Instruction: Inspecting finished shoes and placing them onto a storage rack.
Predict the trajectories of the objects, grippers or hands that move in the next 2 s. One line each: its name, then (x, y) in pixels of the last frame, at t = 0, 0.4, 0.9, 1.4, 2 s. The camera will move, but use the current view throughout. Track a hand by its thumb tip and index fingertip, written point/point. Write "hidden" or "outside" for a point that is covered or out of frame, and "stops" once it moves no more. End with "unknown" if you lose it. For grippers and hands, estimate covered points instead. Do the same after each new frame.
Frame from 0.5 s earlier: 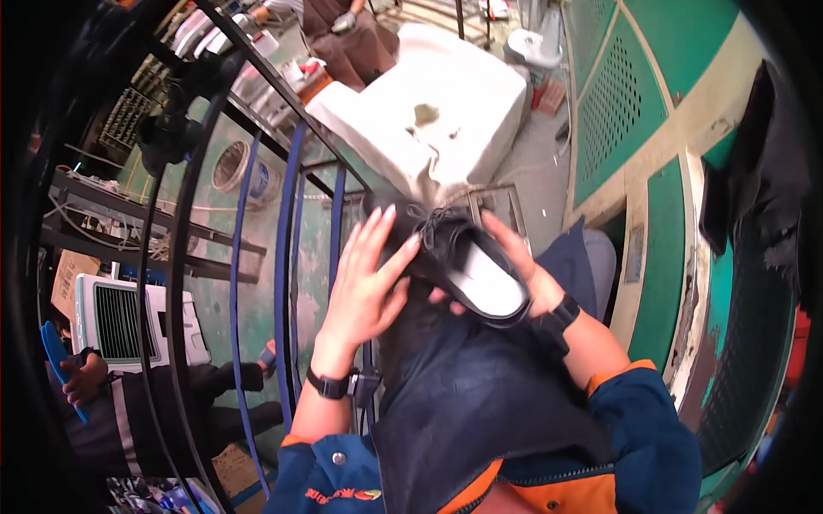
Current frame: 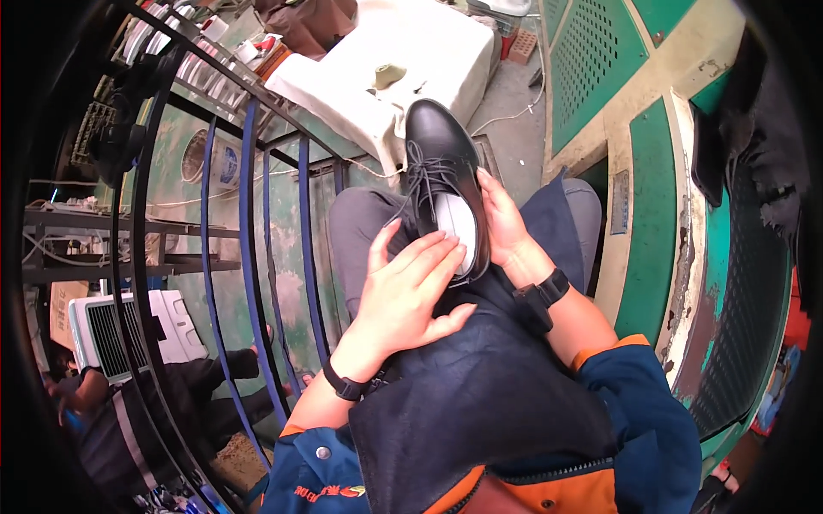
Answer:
left hand: (465, 305)/(460, 251) (469, 256)/(412, 194) outside unknown
right hand: (480, 170)/(446, 171) (480, 167)/(441, 164) (491, 115)/(464, 116) (489, 107)/(467, 107) (476, 134)/(459, 136)

